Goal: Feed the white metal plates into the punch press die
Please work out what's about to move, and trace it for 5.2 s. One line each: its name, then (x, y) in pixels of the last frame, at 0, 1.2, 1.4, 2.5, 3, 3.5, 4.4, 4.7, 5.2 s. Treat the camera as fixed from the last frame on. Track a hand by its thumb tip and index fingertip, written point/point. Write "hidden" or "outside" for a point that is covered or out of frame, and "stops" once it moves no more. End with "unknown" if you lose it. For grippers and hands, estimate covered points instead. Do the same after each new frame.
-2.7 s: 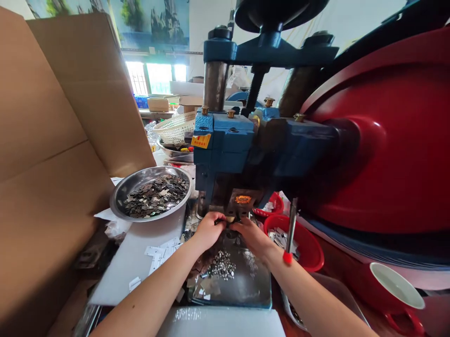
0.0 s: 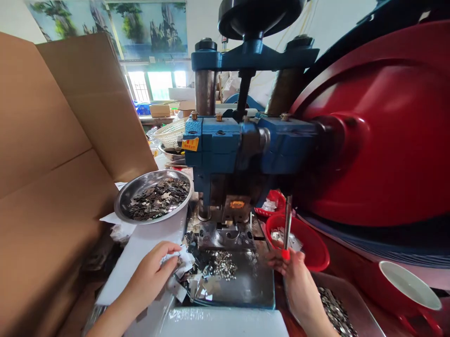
white metal plate: (185, 256) (256, 266) (258, 266) (251, 305) (243, 301) (242, 302) (245, 294) (204, 259) (203, 264)
small dark metal blade: hidden hidden hidden (236, 292) (228, 304) (227, 303) (234, 292) hidden hidden
left hand: (176, 257)/(182, 252) (220, 275)/(217, 279) (218, 274)/(215, 278) (243, 302)/(239, 312) (239, 306)/(245, 302) (237, 305)/(243, 301) (239, 296)/(238, 315) (205, 266)/(205, 253) (206, 267)/(206, 256)
right hand: (287, 246)/(271, 242) (264, 265)/(265, 274) (264, 266)/(265, 274) (257, 304)/(254, 315) (258, 310)/(249, 308) (257, 310)/(248, 308) (250, 291)/(254, 310) (302, 263)/(300, 262) (239, 276)/(234, 280)

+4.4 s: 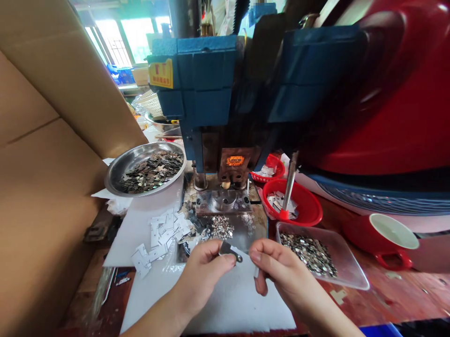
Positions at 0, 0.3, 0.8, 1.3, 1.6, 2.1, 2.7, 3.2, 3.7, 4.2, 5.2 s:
white metal plate: (240, 254) (199, 225) (199, 229) (200, 234) (200, 231) (222, 195) stops
small dark metal blade: (230, 251) hidden hidden hidden hidden (211, 196) (205, 194) hidden hidden hidden hidden
left hand: (234, 254)/(234, 269) (202, 231)/(202, 219) (203, 231)/(203, 222) (202, 229)/(202, 218) (198, 227)/(198, 216) (219, 193)/(218, 193) (210, 193)/(211, 185) (205, 225)/(208, 222) (246, 243)/(246, 238) (247, 247)/(243, 244) (238, 238)/(238, 236)
right hand: (246, 249)/(249, 264) (298, 221)/(295, 220) (235, 236)/(231, 240) (235, 206)/(232, 209) (232, 197)/(223, 193) (230, 193)/(228, 194) (240, 193)/(236, 190) (259, 215)/(255, 215) (243, 235)/(244, 249) (244, 244)/(246, 257) (237, 237)/(237, 250)

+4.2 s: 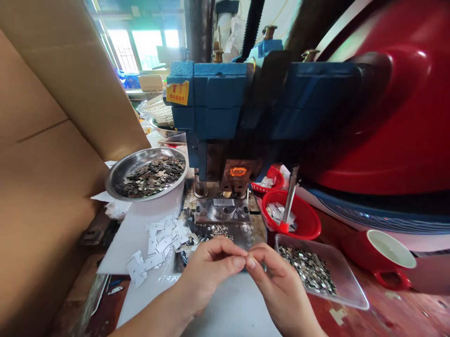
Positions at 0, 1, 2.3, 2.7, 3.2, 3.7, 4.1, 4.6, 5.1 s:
left hand: (248, 260)/(244, 256) (239, 249)/(239, 247) (236, 251)/(243, 259) (237, 250)/(242, 260) (237, 251)/(242, 262) (233, 248)/(239, 255) (232, 253)/(235, 252) (226, 252)/(233, 251) (225, 253)/(230, 256)
right hand: (244, 256)/(245, 270) (238, 248)/(237, 262) (235, 256)/(243, 270) (234, 258)/(243, 272) (234, 258)/(240, 272) (233, 252)/(236, 266) (234, 250)/(233, 258) stops

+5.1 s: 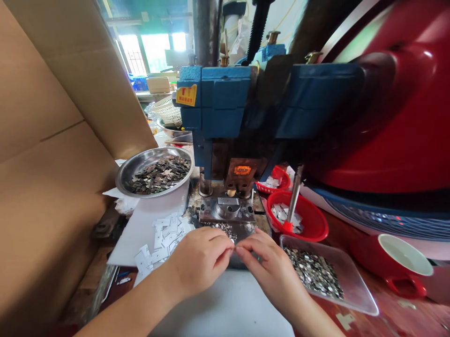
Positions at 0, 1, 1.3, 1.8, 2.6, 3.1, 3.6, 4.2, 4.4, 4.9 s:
left hand: (228, 248)/(233, 252) (196, 241)/(191, 257) (194, 234)/(199, 234) (201, 230)/(201, 233) (214, 204)/(219, 203) (216, 198)/(219, 198) (223, 196)/(226, 195) stops
right hand: (237, 247)/(236, 257) (246, 245)/(242, 249) (243, 246)/(239, 251) (256, 222)/(252, 220) (233, 196)/(230, 200) (231, 205)/(227, 202) (240, 206)/(230, 202) stops

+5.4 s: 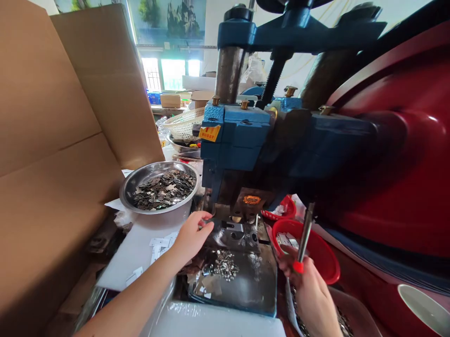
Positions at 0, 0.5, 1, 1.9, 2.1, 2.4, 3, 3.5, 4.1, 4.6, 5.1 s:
white metal plate: hidden (187, 254) (185, 256) (192, 264) (197, 263) (208, 261) (229, 240) (231, 223) stops
small dark metal blade: (210, 220) hidden hidden hidden hidden hidden hidden hidden hidden (208, 256) (203, 257)
left hand: (210, 223)/(212, 217) (181, 247)/(186, 246) (184, 254)/(185, 243) (194, 245)/(188, 252) (201, 237)/(200, 247) (200, 230)/(212, 236) (227, 238)/(230, 237) (227, 223)/(233, 216) (209, 256)/(213, 253) (203, 258)/(205, 251) (196, 259)/(199, 255)
right hand: (294, 254)/(280, 251) (272, 241)/(262, 234) unknown

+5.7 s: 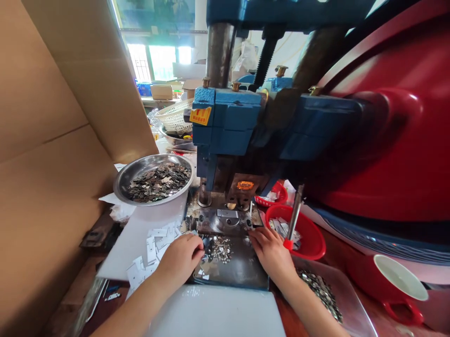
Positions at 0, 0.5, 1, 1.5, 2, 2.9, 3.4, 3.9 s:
small dark metal blade: hidden hidden (221, 210) (218, 211) (206, 206) hidden hidden hidden
left hand: (199, 250)/(202, 252) (206, 231)/(212, 233) (223, 211)/(226, 210) (221, 210)/(222, 208) (210, 207)/(212, 205) (180, 240)/(180, 238) (177, 243)/(183, 229) (199, 241)/(206, 242)
right hand: (253, 235)/(248, 235) (231, 213)/(227, 213) (237, 220)/(230, 212) (233, 222)/(228, 214) (262, 225)/(251, 218) (250, 210)/(251, 215) (243, 247)/(237, 246) (239, 243)/(234, 242)

